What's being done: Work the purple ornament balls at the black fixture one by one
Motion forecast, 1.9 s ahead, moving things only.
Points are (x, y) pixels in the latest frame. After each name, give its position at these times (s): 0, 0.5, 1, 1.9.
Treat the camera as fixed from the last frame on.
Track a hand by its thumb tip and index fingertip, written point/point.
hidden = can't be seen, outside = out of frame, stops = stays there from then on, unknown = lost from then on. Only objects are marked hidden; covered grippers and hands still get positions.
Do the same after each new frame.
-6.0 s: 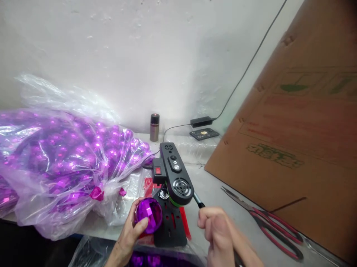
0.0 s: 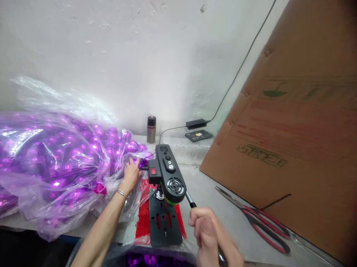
purple faceted ornament ball: (138, 164) (141, 171) (133, 173) (161, 216)
left hand: (137, 169)/(138, 160) (143, 176)/(141, 167) (138, 169)/(133, 165) (165, 226)/(154, 201)
right hand: (203, 213)/(195, 245) (200, 214)/(193, 245) (205, 207)/(194, 236) (200, 208)/(198, 235)

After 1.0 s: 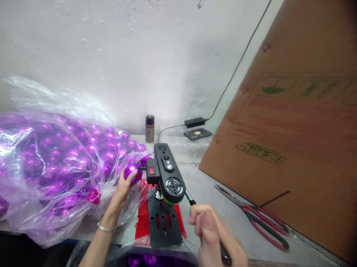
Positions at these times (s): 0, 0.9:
purple faceted ornament ball: (132, 174) (161, 216)
left hand: (137, 169)/(133, 165) (165, 226)/(153, 201)

